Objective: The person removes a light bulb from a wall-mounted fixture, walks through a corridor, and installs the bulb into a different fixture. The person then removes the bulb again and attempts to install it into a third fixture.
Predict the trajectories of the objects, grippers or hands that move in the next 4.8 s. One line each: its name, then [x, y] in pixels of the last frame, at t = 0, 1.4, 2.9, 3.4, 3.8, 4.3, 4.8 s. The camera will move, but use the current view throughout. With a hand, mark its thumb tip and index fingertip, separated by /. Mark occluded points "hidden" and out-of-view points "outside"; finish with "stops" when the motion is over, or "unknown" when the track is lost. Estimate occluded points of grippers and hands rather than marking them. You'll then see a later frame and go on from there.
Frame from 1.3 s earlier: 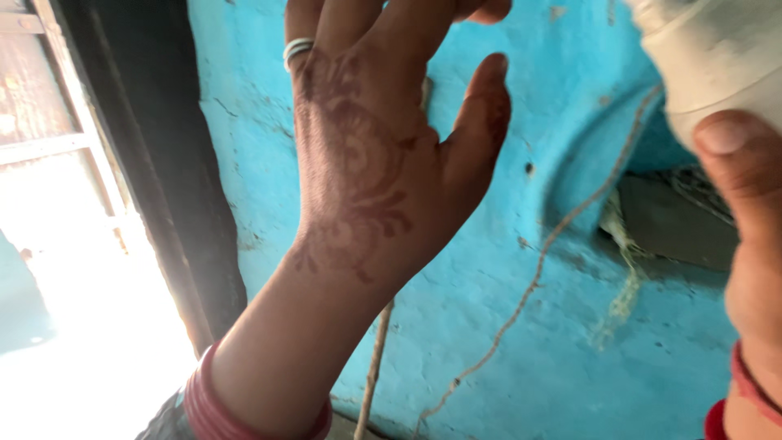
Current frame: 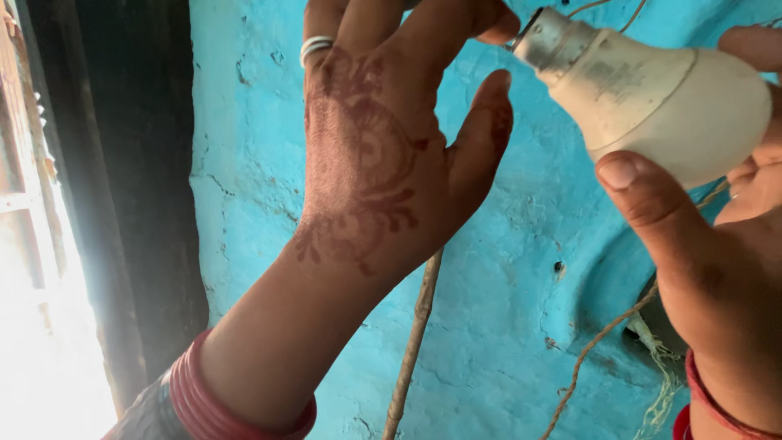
white light bulb: [666, 104] outside outside outside outside outside outside
left hand: [479, 93]/[492, 52] [656, 47]/outside outside outside outside outside outside
right hand: [609, 169]/[704, 67] [736, 41]/outside outside outside outside outside outside

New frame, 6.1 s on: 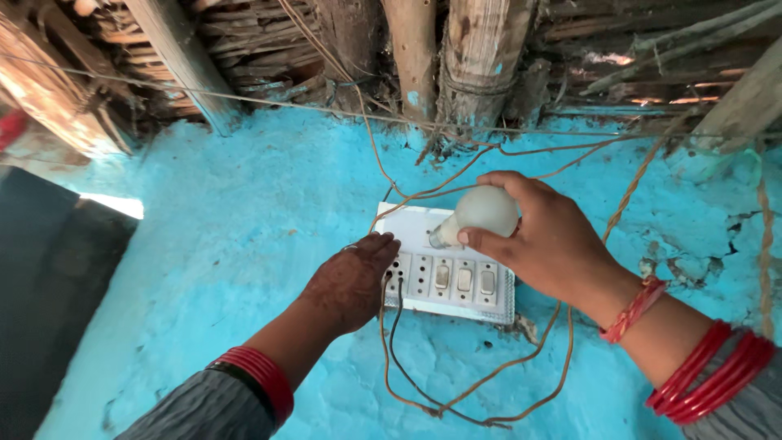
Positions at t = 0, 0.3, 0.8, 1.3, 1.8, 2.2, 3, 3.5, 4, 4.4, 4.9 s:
white light bulb: [480, 216] [480, 212] [457, 220] [448, 218] [447, 219] [446, 220] [443, 218] [441, 219] [440, 219] [442, 214] [435, 215]
left hand: [374, 277]/[392, 244] [384, 273]/[404, 238] [398, 275]/[406, 243] [397, 274]/[406, 241] [392, 271]/[406, 239] [398, 273]/[405, 238] [390, 271]/[404, 239] [383, 267]/[403, 237] [378, 262]/[402, 235] [379, 265]/[400, 233] [373, 270]/[396, 237]
right hand: [464, 238]/[486, 189] [480, 241]/[478, 178] [463, 247]/[445, 195] [459, 246]/[432, 192] [469, 236]/[427, 187] [466, 241]/[430, 191] [450, 247]/[431, 186] [449, 248]/[430, 193] [445, 245]/[438, 189] [439, 240]/[436, 184] [435, 238]/[431, 186]

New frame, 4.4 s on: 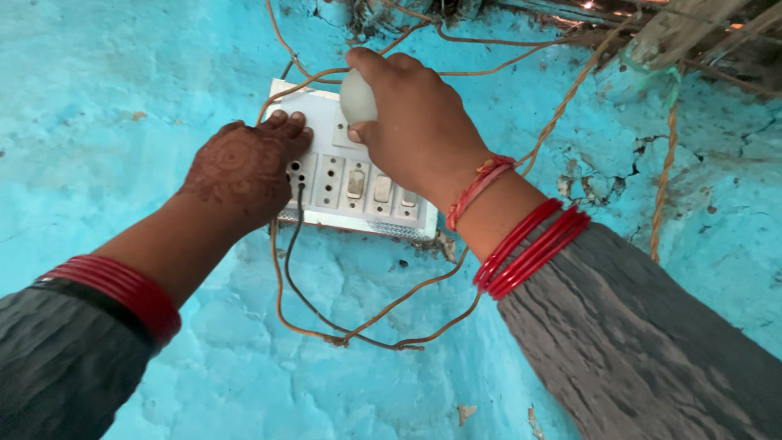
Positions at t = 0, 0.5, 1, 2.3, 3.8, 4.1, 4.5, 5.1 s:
white light bulb: [359, 99] [350, 99] [346, 100] [420, 87] [381, 155] [372, 145] [365, 149] [365, 148]
left hand: [273, 171]/[303, 131] [266, 178]/[298, 137] [268, 176]/[302, 134] [286, 183]/[309, 137] [298, 185]/[311, 144] [296, 188]/[309, 155] [297, 192]/[306, 163] [295, 190]/[310, 155]
right hand: [354, 135]/[354, 54] [348, 132]/[347, 54] [349, 140]/[350, 60] [428, 98]/[434, 37] [407, 130]/[407, 120] [388, 142]/[381, 124] [386, 142]/[375, 127] [358, 187]/[385, 119]

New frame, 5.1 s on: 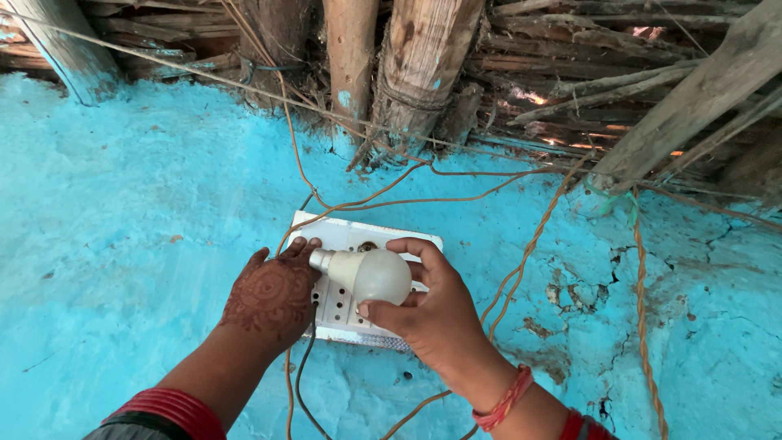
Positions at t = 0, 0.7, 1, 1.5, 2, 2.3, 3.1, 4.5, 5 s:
white light bulb: [370, 275] [370, 283] [375, 282] [425, 294] [409, 311] [408, 302] [422, 250] [375, 234] [369, 240]
left hand: [304, 302]/[319, 268] [306, 303]/[320, 268] [305, 298]/[318, 263] [306, 295]/[320, 254] stops
right hand: [364, 311]/[387, 248] [365, 313]/[388, 251] [385, 296]/[390, 264] [449, 274]/[396, 287] [433, 274]/[376, 299] [433, 269]/[394, 299] [407, 267]/[439, 220] [358, 262]/[379, 205] [355, 263]/[364, 203]

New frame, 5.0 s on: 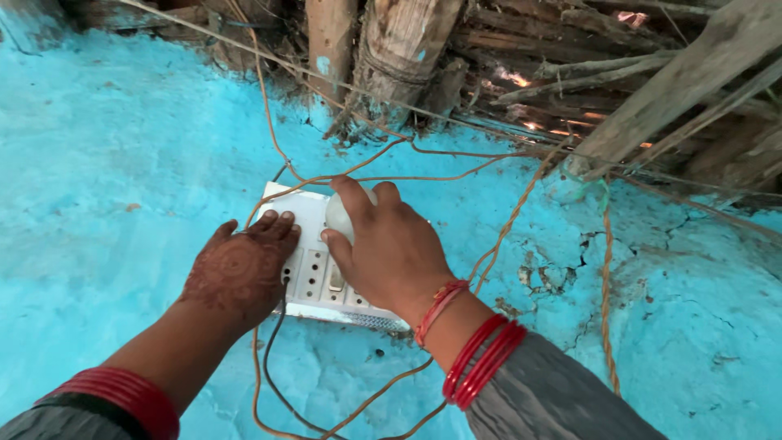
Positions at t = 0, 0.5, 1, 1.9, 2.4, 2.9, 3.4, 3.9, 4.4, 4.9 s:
white light bulb: [343, 215] [344, 211] [340, 201] [338, 198] [342, 200] [355, 208] [354, 211] [356, 212] [358, 210] [344, 209]
left hand: [272, 270]/[293, 229] [273, 269]/[294, 227] [270, 265]/[295, 224] [260, 260]/[294, 221] [266, 248]/[293, 225] [273, 258]/[298, 226] [280, 270]/[295, 232] [284, 271]/[297, 232] [278, 265]/[297, 230] [273, 264]/[297, 228]
right hand: [328, 239]/[339, 177] [332, 237]/[339, 182] [327, 227]/[339, 169] [322, 218]/[338, 163] [324, 232]/[335, 169] [349, 238]/[339, 179] [359, 242]/[337, 177] [355, 244]/[342, 180] [358, 242]/[346, 178] [345, 241]/[334, 175]

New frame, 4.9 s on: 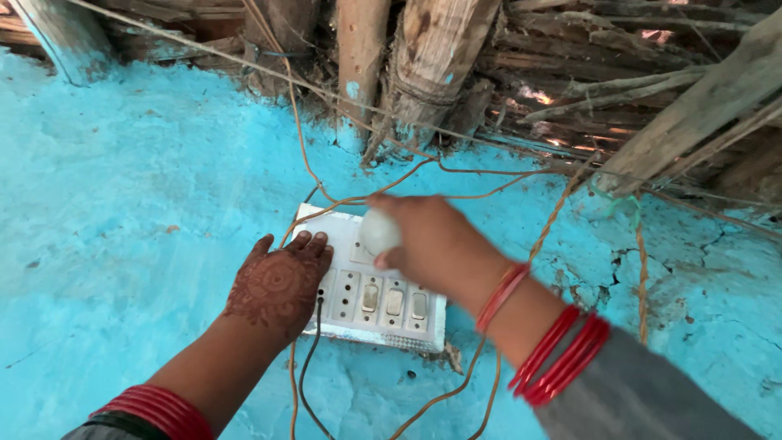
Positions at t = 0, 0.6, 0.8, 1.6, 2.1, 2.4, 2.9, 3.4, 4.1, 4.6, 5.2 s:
left hand: [305, 285]/[327, 250] [312, 291]/[326, 252] [312, 289]/[327, 249] [291, 304]/[302, 253] [278, 309]/[298, 269] [284, 316]/[310, 282] [297, 319]/[324, 274] [300, 308]/[323, 275] [295, 303]/[322, 271] [288, 300]/[309, 270] [286, 309]/[308, 283]
right hand: [380, 264]/[368, 199] [362, 268]/[383, 203] [368, 276]/[386, 214] [397, 288]/[394, 202] [407, 267]/[411, 238] [436, 241]/[441, 227] [372, 273]/[395, 206] [390, 277]/[386, 198] [382, 275]/[387, 215] [400, 271]/[376, 209] [391, 266]/[375, 206]

